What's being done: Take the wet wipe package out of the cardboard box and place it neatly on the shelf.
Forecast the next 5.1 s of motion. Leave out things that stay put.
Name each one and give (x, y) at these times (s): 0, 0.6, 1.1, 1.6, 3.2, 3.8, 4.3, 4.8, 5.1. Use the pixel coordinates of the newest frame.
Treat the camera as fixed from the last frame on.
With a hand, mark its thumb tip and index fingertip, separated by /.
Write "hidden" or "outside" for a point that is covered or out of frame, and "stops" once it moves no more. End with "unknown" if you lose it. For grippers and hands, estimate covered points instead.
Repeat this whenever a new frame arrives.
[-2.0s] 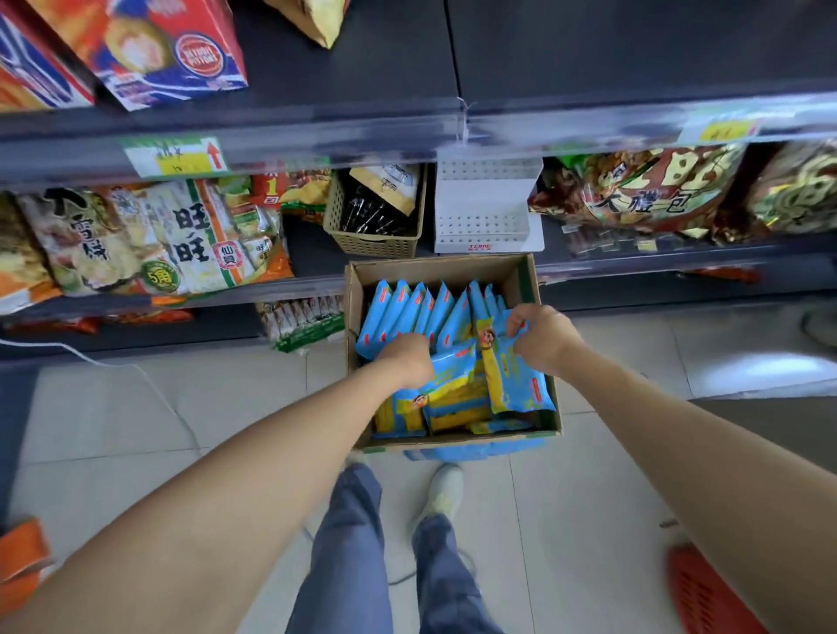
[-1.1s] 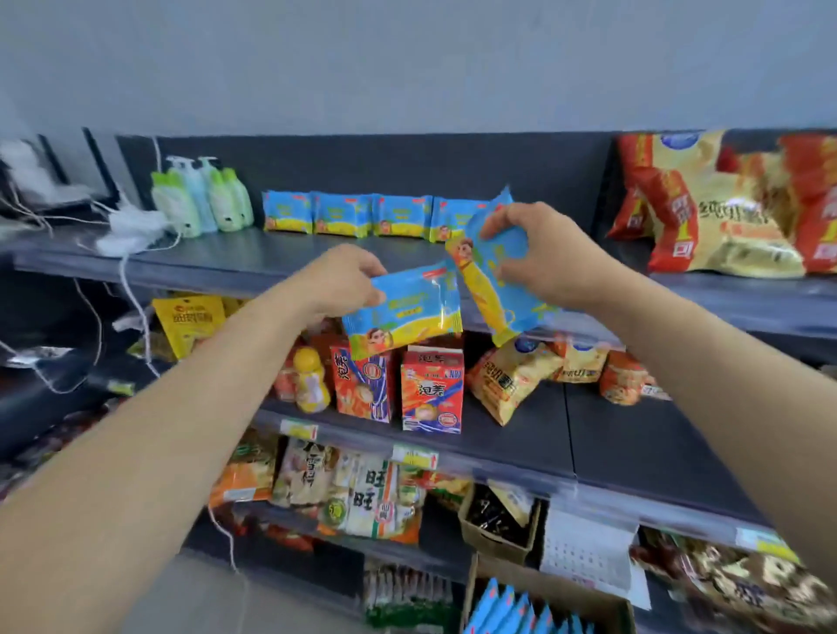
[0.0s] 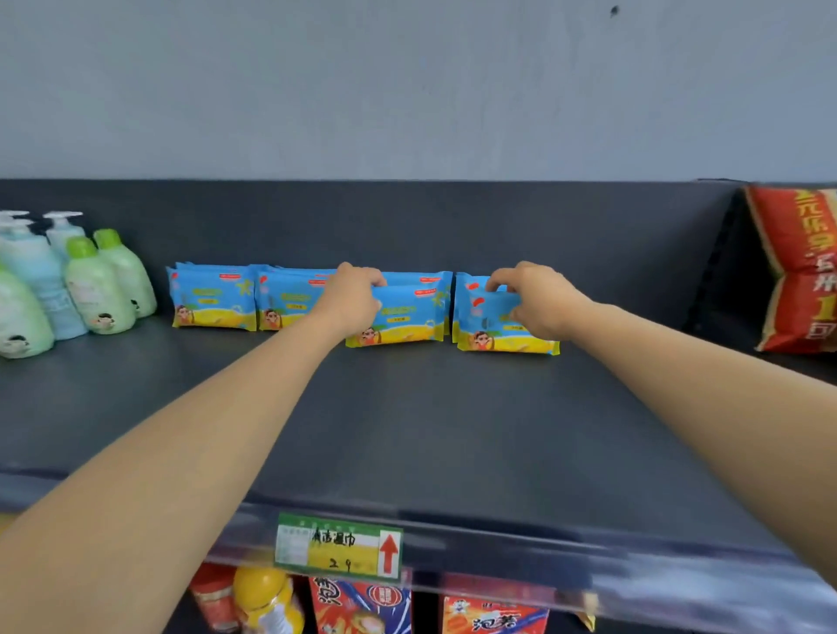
blue and yellow wet wipe pack: (399, 312) (405, 305) (415, 306) (405, 301) stops
left hand: (372, 301)/(379, 281) (382, 294)/(385, 266) (401, 294)/(404, 262) (652, 588)/(648, 536) outside outside outside outside outside
right hand: (522, 307)/(486, 287) (501, 306)/(511, 274) (516, 307)/(512, 279) (760, 557)/(716, 500) outside outside outside outside outside

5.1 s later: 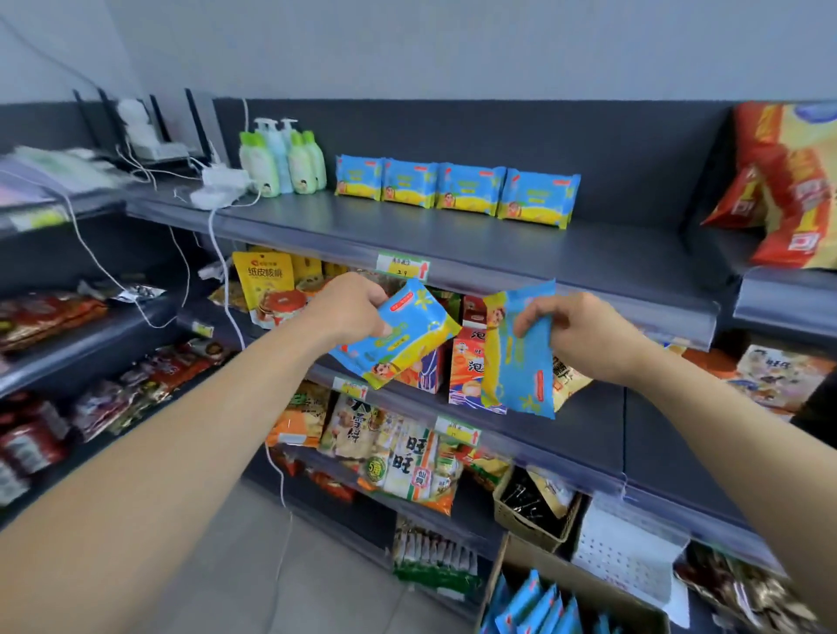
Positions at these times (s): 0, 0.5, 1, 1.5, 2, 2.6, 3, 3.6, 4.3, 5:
blue and yellow wet wipe pack: (398, 335) (349, 199) (330, 179) (350, 181) (359, 178) (352, 174) stops
blue and yellow wet wipe pack: (519, 350) (451, 198) (407, 174) (405, 187) stops
left hand: (390, 330)/(392, 320) (337, 192)/(338, 177) (323, 173)/(326, 159) (349, 175)/(351, 160) (356, 173)/(356, 157) (345, 166)/(352, 162) (405, 212)/(410, 213) (581, 489)/(584, 494) (525, 602)/(519, 597) (526, 594)/(533, 602)
right hand: (561, 330)/(518, 338) (456, 196)/(456, 160) (410, 160)/(401, 149) (404, 174)/(398, 162) (404, 172)/(397, 155) (394, 162)/(389, 152) (442, 199)/(437, 193) (622, 493)/(612, 485) outside/(569, 621) (571, 623)/(579, 627)

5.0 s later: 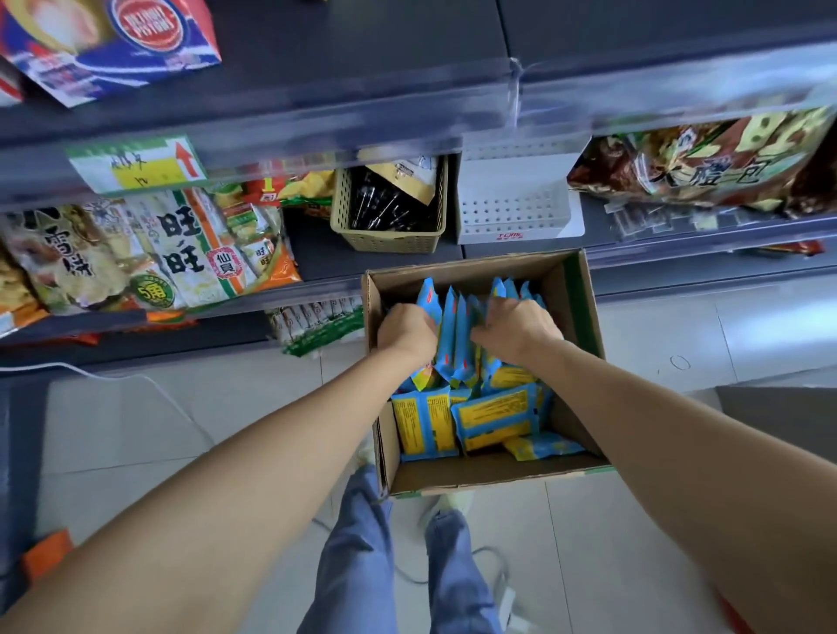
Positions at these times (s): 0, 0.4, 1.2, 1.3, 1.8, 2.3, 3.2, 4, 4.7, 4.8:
blue and yellow wet wipe pack: (424, 333) (419, 295) hidden hidden hidden hidden hidden hidden hidden hidden
blue and yellow wet wipe pack: (484, 333) (542, 288) hidden hidden hidden hidden hidden hidden hidden hidden
left hand: (421, 330)/(431, 329) (397, 280)/(417, 277) unknown
right hand: (480, 327)/(489, 321) (564, 252)/(525, 265) unknown

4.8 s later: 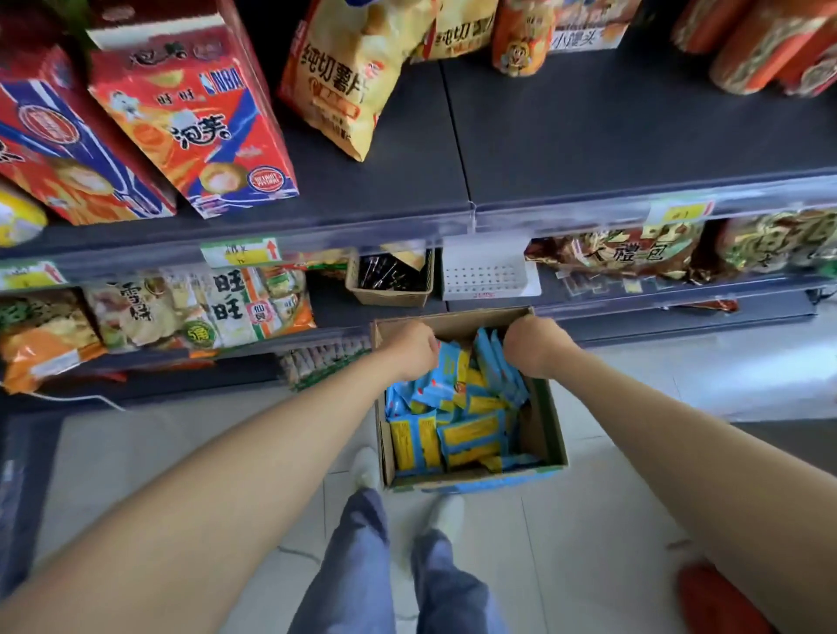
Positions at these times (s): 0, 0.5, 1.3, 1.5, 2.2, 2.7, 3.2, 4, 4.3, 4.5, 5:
blue and yellow wet wipe pack: (443, 375) (445, 369) (432, 357) (415, 332) outside hidden outside outside outside outside outside
blue and yellow wet wipe pack: hidden (489, 360) (479, 359) (489, 328) hidden hidden outside outside outside outside hidden
left hand: (432, 358)/(441, 360) (441, 367)/(430, 359) (418, 347)/(416, 339) (400, 326)/(397, 318) outside unknown
right hand: (514, 345)/(513, 349) (495, 359)/(483, 346) (502, 338)/(486, 333) (488, 315)/(499, 303) unknown

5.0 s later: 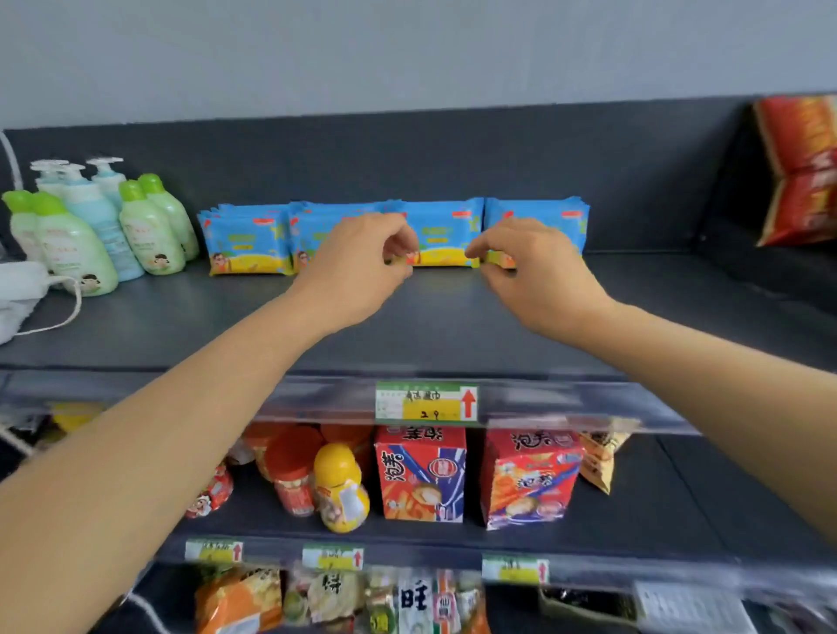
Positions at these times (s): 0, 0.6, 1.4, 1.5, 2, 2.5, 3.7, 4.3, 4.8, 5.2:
blue and yellow wet wipe pack: outside outside outside outside outside outside (472, 262) (434, 244) (439, 234) (443, 231)
blue and yellow wet wipe pack: hidden outside outside outside outside outside (629, 241) (546, 242) (532, 233) (533, 232)
left hand: (404, 261)/(414, 247) outside outside outside outside outside (435, 252)/(432, 229) (405, 239)/(413, 228) (421, 224)/(418, 204) (421, 224)/(416, 193)
right hand: (487, 260)/(468, 249) outside outside outside outside outside (629, 234)/(631, 206) (531, 230)/(555, 242) (522, 231)/(556, 208) (537, 228)/(557, 202)

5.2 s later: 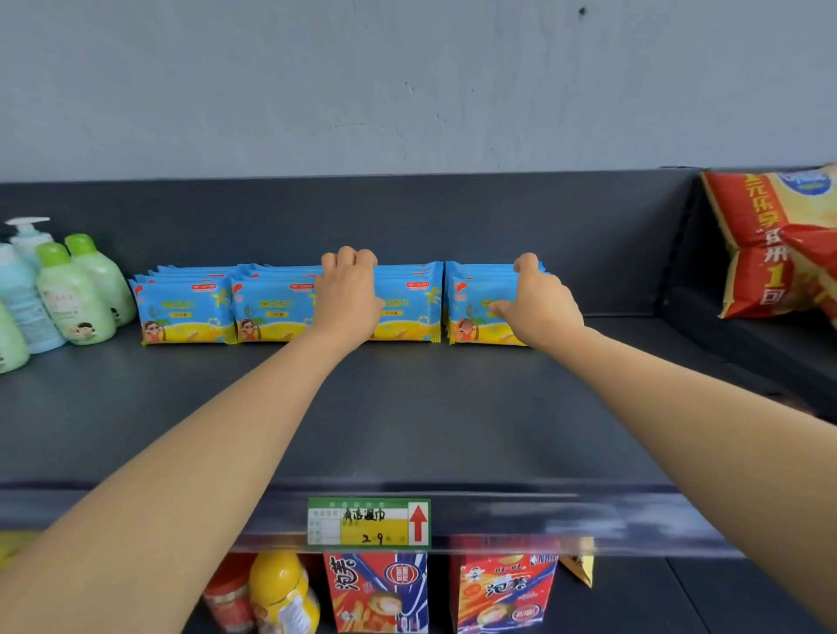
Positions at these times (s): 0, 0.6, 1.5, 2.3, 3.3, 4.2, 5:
blue and yellow wet wipe pack: outside outside outside outside outside (439, 520) (135, 345)
blue and yellow wet wipe pack: outside outside outside outside outside (659, 473) (293, 328)
left hand: (375, 293)/(370, 261) (669, 507)/(669, 470) outside outside outside (406, 496)/(381, 475) (87, 332)/(119, 315)
right hand: (497, 300)/(517, 272) (709, 430)/(711, 439) outside outside outside (670, 430)/(683, 459) (305, 307)/(308, 326)

